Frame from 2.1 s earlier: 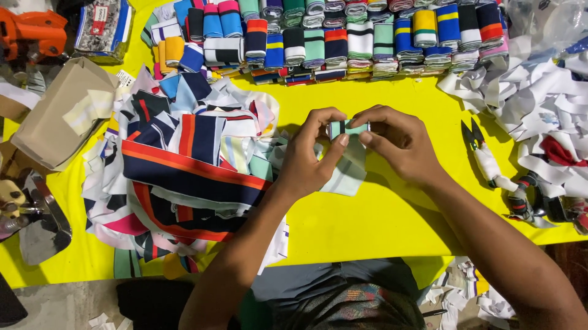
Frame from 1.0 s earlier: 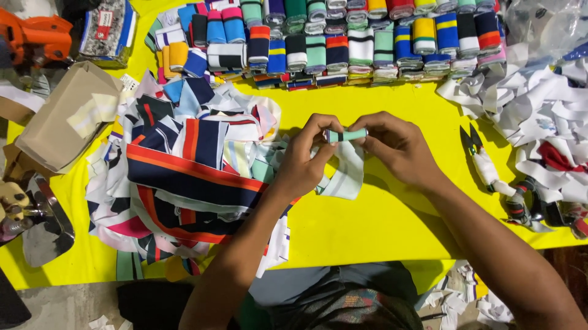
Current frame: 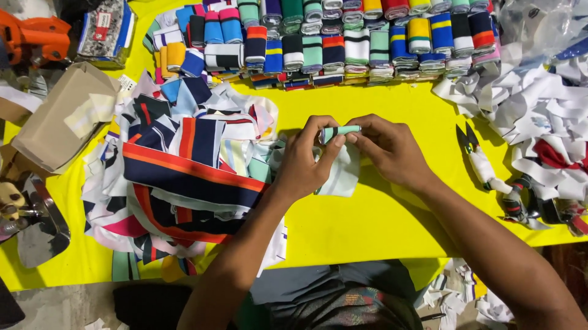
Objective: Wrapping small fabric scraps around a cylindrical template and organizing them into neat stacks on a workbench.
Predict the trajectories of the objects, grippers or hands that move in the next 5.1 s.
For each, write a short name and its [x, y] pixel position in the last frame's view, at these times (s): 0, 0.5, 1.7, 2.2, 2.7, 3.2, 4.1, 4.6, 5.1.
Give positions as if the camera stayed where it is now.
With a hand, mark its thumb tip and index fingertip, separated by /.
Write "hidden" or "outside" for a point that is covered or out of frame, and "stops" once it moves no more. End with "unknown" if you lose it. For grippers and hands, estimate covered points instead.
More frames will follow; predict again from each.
mint green fabric strip roll with black stripe: [341, 133] [340, 132] [340, 134] [342, 129] [340, 134] [343, 126] [425, 75] [415, 78] [406, 82]
left hand: [340, 138]/[339, 126] [335, 139]/[335, 126] [339, 139]/[336, 124] [338, 135]/[338, 120] [334, 135]/[332, 113] [338, 138]/[333, 115] [365, 167]/[365, 181] [355, 165]/[353, 148] [356, 171]/[358, 169]
right hand: [354, 140]/[345, 128] [355, 140]/[350, 126] [352, 138]/[344, 127] [352, 138]/[345, 124] [356, 141]/[345, 126] [356, 137]/[349, 124] [433, 86]/[437, 76] [425, 88]/[428, 76] [419, 94]/[420, 78]

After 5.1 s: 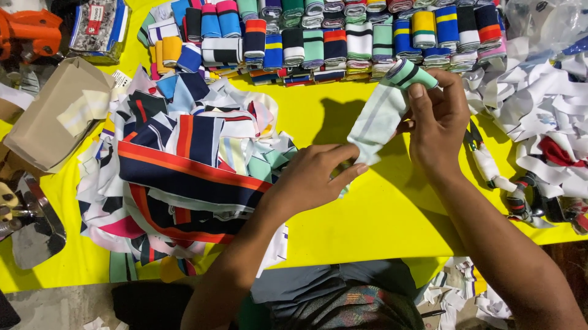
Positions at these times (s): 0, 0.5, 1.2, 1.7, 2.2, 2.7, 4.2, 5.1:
mint green fabric strip roll with black stripe: [412, 76] [408, 78] [349, 126] stops
left hand: [359, 168]/[360, 166] [360, 160]/[360, 159] [341, 139]/[343, 119] [341, 138]/[340, 114] [340, 135]/[339, 115] [340, 135]/[341, 119] [342, 135]/[340, 118] [341, 135]/[345, 121]
right hand: [425, 89]/[426, 72] [419, 91]/[418, 75] [360, 135]/[354, 120] [360, 135]/[349, 125] [357, 135]/[350, 120] [355, 135]/[349, 120] [357, 137]/[349, 122] [359, 139]/[351, 126]

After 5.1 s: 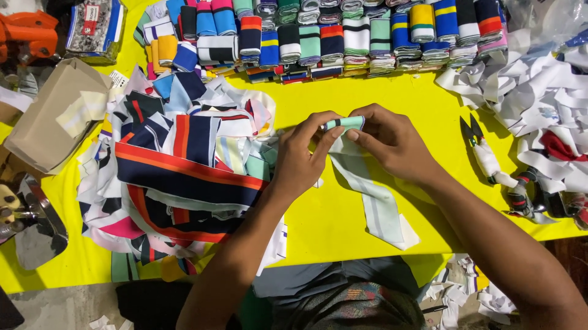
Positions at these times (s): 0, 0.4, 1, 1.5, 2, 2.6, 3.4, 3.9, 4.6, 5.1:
left hand: [338, 133]/[341, 118] [334, 133]/[338, 119] [336, 135]/[337, 116] [337, 132]/[337, 119] [333, 132]/[335, 119] [334, 133]/[329, 110] [336, 131]/[337, 121] [339, 138]/[332, 115] [339, 133]/[337, 117] [336, 132]/[334, 113]

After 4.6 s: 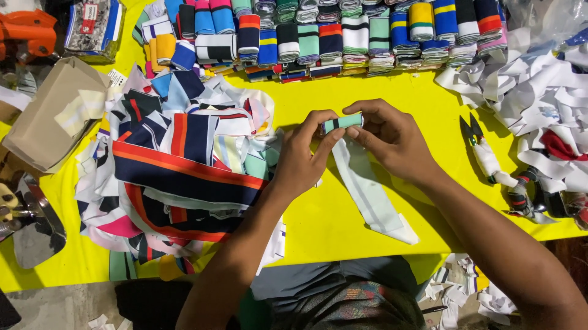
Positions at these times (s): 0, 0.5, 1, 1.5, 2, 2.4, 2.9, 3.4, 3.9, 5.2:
left hand: [340, 132]/[338, 117] [337, 132]/[335, 112] [338, 130]/[338, 115] [339, 132]/[336, 112] [335, 129]/[329, 106] [337, 128]/[335, 111] [339, 131]/[339, 115] [344, 135]/[340, 112] [336, 131]/[336, 116] [340, 134]/[340, 118]

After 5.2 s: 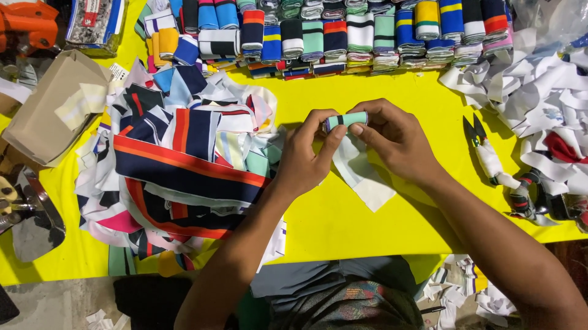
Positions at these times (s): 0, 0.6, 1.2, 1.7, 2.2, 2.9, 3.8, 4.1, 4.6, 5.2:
left hand: [342, 133]/[341, 117] [344, 133]/[343, 111] [342, 131]/[341, 108] [342, 131]/[342, 117] [340, 128]/[340, 116] [339, 129]/[340, 109] [342, 132]/[342, 114] [340, 129]/[339, 109] [338, 131]/[332, 104] [339, 129]/[339, 115]

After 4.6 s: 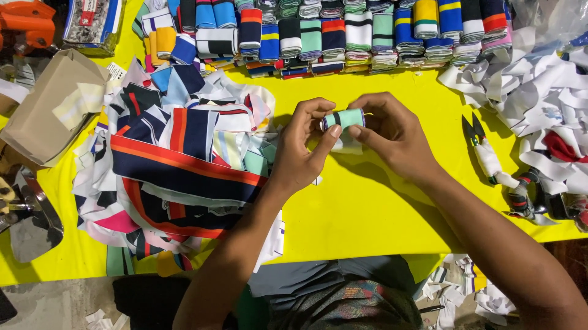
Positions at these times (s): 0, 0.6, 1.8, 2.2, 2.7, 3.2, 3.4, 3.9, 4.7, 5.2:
mint green fabric strip roll with black stripe: [343, 119] [344, 119] [345, 119] [346, 120] [346, 118] [342, 121] [342, 119] [343, 120] [346, 120] [419, 44]
left hand: [337, 130]/[331, 103] [337, 128]/[337, 113] [342, 129]/[338, 109] [345, 135]/[340, 115] [342, 130]/[340, 110] [339, 129]/[334, 104] [341, 129]/[336, 106] [344, 133]/[338, 118] [348, 133]/[339, 118] [368, 136]/[371, 115]
right hand: [355, 133]/[351, 108] [353, 129]/[347, 114] [357, 129]/[350, 114] [358, 128]/[352, 117] [357, 127]/[351, 109] [356, 131]/[348, 106] [359, 127]/[356, 93] [359, 124]/[356, 96] [362, 121]/[356, 96] [439, 29]/[432, 29]

